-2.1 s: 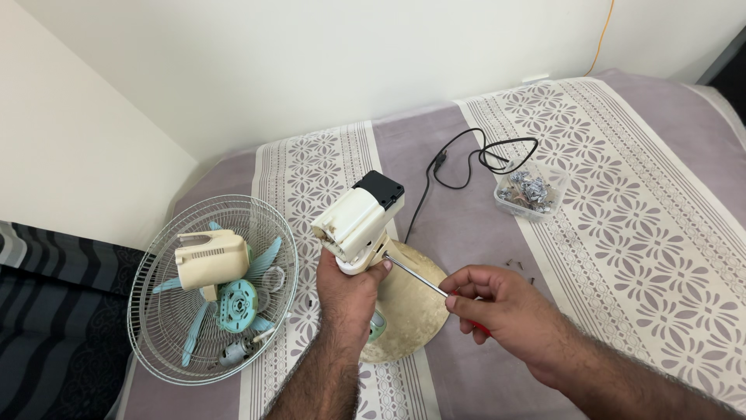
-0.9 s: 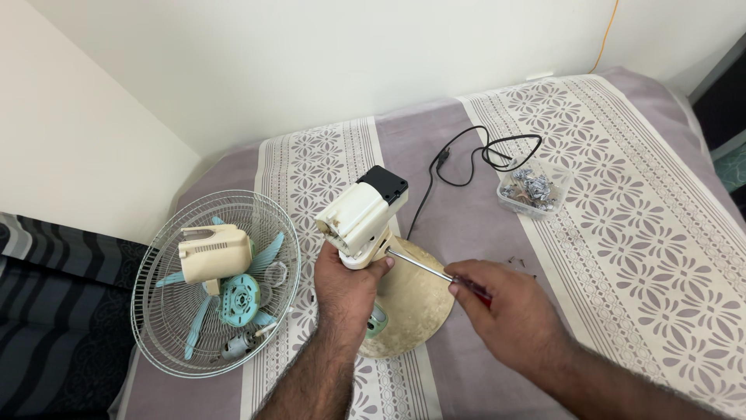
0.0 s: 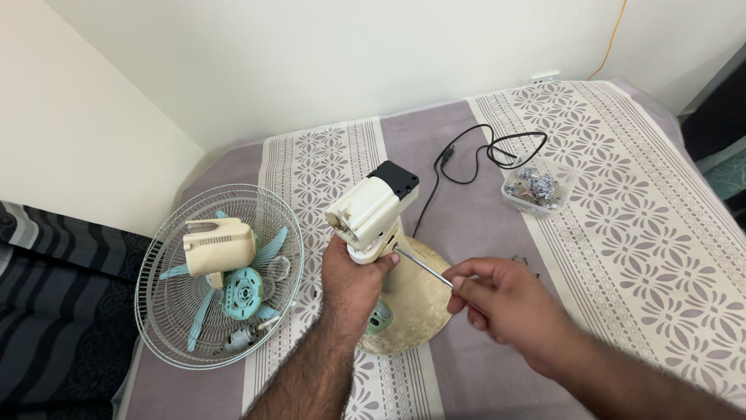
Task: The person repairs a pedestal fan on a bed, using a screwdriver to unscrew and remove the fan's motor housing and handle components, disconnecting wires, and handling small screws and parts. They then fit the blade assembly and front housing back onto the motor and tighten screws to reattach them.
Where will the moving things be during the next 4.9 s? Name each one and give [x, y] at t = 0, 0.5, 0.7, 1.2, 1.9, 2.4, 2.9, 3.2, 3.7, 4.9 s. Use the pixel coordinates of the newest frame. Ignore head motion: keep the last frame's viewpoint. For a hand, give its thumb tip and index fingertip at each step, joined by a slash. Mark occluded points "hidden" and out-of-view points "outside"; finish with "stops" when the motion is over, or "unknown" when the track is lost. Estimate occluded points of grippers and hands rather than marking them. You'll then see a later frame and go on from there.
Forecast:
red-handled screwdriver: [448, 283] [461, 274] [461, 282] [458, 280] [447, 277] [448, 271] [445, 265] [465, 269] [447, 251] hidden
right hand: [460, 282]/[452, 284] [464, 286]/[461, 272] [463, 274]/[455, 282] [459, 275]/[454, 283] [450, 279]/[434, 274] [449, 297]/[439, 267] [438, 287]/[419, 276] [449, 278]/[428, 290] [438, 293]/[427, 288] [504, 305]/[503, 322]

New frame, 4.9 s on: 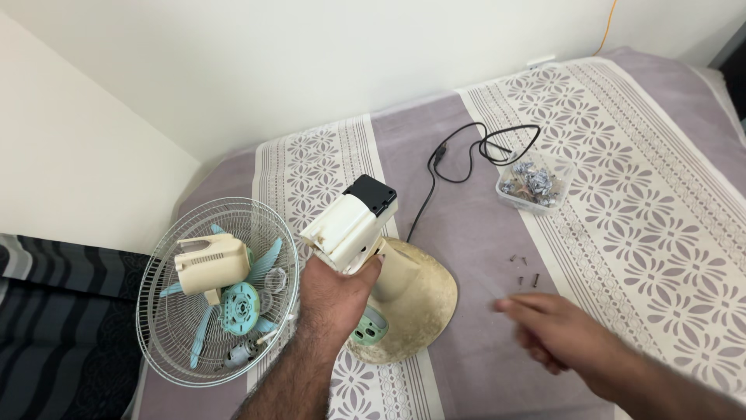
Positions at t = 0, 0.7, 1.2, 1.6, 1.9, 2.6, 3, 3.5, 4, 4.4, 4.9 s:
red-handled screwdriver: hidden [592, 286] [583, 280] [590, 283] [562, 274] [562, 274] [562, 274] [562, 274] [562, 274] hidden hidden
cream fan stand with motor mount: [375, 259] [382, 226] [390, 224] [384, 225] [384, 225] [384, 225] [384, 225] [384, 225] [384, 225] [384, 225] [399, 232]
small silver motor with white shaft: [240, 355] [240, 355] [240, 355] [240, 355] [240, 355] [249, 344] [264, 343] [242, 337] [251, 306] [374, 267] [415, 226]
left hand: [378, 263]/[364, 244] [389, 206]/[364, 209] [411, 214]/[372, 204] [391, 273]/[358, 257] [355, 292]/[337, 285] [281, 341]/[264, 326] [285, 350]/[286, 331] [272, 339]/[259, 324] [312, 310]/[305, 283] [389, 265]/[366, 198] [413, 228]/[403, 195]
right hand: [505, 306]/[505, 322] [574, 301]/[589, 285] [565, 301]/[590, 285] [584, 308]/[607, 287] [514, 321]/[518, 312] [337, 322]/[339, 319] [315, 327]/[321, 327] [312, 307]/[312, 304] [335, 301]/[351, 305] [429, 257]/[420, 276] [489, 214]/[454, 242]

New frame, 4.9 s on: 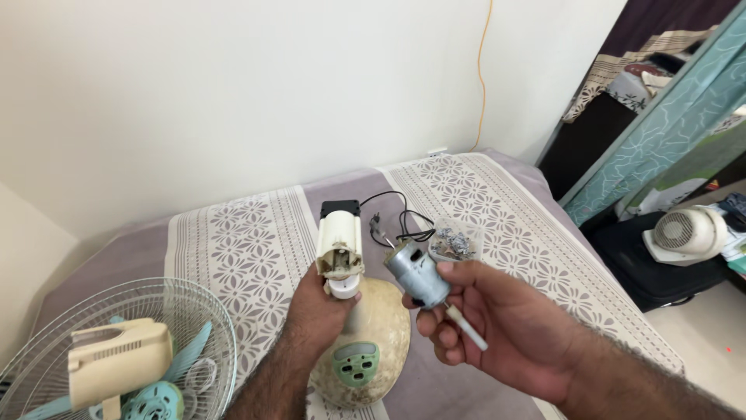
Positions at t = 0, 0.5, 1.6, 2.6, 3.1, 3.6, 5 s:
small silver motor with white shaft: [417, 276] [411, 279] [353, 258] [351, 257] [351, 257] [353, 257] [352, 249]
left hand: [361, 293]/[346, 261] [364, 279]/[336, 258] [361, 266]/[340, 197] [359, 250]/[337, 197] [370, 261]/[336, 197] [363, 256]/[342, 201] [362, 255]/[327, 200]
right hand: [448, 268]/[421, 296] [437, 268]/[419, 293] [381, 238]/[362, 267] [388, 237]/[358, 276] [377, 240]/[365, 270] [382, 240]/[372, 264] [385, 248]/[387, 213]

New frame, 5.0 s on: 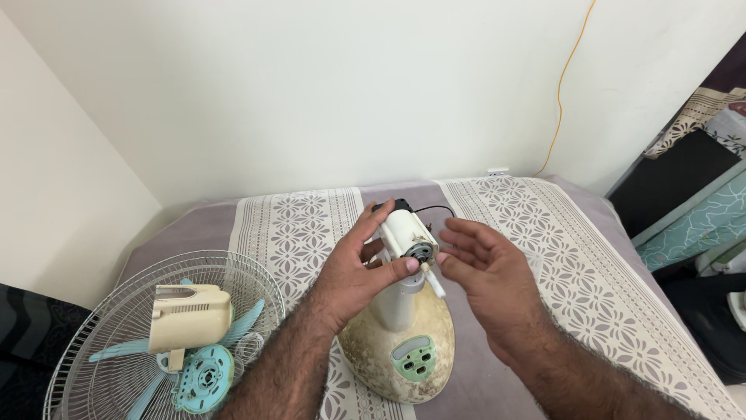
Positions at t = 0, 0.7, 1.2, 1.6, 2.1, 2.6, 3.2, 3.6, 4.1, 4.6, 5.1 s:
cream motor cover with handle: [191, 317] [191, 317] [191, 317] [191, 317] [191, 317] [192, 314] [188, 298] [211, 214] [356, 166] [394, 104] [384, 137]
left hand: [418, 262]/[389, 203] [411, 257]/[393, 211] [404, 257]/[375, 203] [352, 316]/[337, 296] [281, 362]/[272, 352] [196, 320]/[171, 324] [218, 301]/[228, 313] [252, 248]/[249, 260] [340, 226]/[316, 176] [356, 151]/[315, 83] [363, 151]/[345, 146]
right hand: [442, 258]/[447, 225] [424, 259]/[421, 241] [429, 265]/[428, 236] [410, 331]/[412, 343] [341, 387]/[343, 396] [284, 379]/[286, 377] [297, 337]/[298, 330] [317, 205]/[326, 181] [405, 138]/[376, 162] [439, 151]/[433, 46] [413, 171]/[403, 102]

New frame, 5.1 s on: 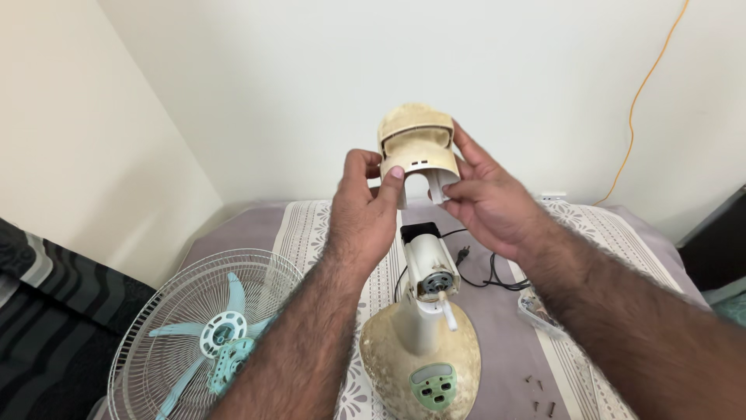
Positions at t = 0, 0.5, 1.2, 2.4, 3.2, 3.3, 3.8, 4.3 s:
cream motor cover with handle: [417, 157] [410, 202] [412, 212] [265, 272] [128, 404] stops
round blue front housing plate: [231, 365] [231, 365] [231, 365] [231, 365] [231, 365] [231, 365] [233, 357] [258, 322]
left hand: [398, 169]/[383, 163] [398, 209]/[380, 207] [401, 216]/[381, 227] [263, 304]/[256, 293] [196, 385]/[217, 391] [227, 372]/[220, 384] [256, 373]/[238, 365] [262, 321]/[255, 318]
right hand: [448, 192]/[444, 122] [444, 203]/[427, 182] [462, 210]/[428, 206] [409, 240]/[396, 230] [415, 239]/[402, 229] [415, 238]/[402, 228] [416, 237]/[403, 226] [419, 226]/[403, 221]

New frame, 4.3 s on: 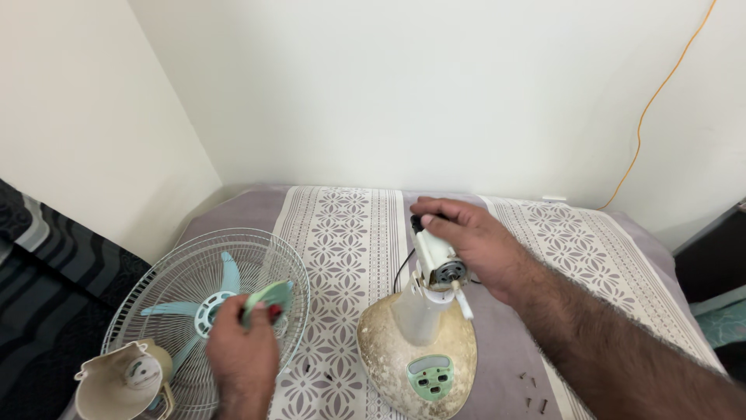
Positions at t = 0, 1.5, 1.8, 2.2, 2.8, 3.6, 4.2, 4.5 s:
cream fan stand with motor mount: [420, 310] [426, 325] stops
round blue front housing plate: [267, 303] [469, 304] [462, 306] [445, 278] [444, 272] [441, 275] [446, 271] [446, 271]
left hand: [261, 304]/[253, 300] [432, 302]/[438, 287] [432, 305]/[438, 301] [417, 284]/[411, 266] [419, 269]/[421, 247] [403, 303]/[389, 274] [383, 342]/[369, 304] [379, 344]/[362, 310]
right hand: [427, 218]/[410, 212] [491, 302]/[476, 290] [481, 307]/[469, 292] [466, 281]/[462, 266] [463, 271]/[460, 261] outside [523, 403]/[532, 409] [525, 404]/[531, 408]

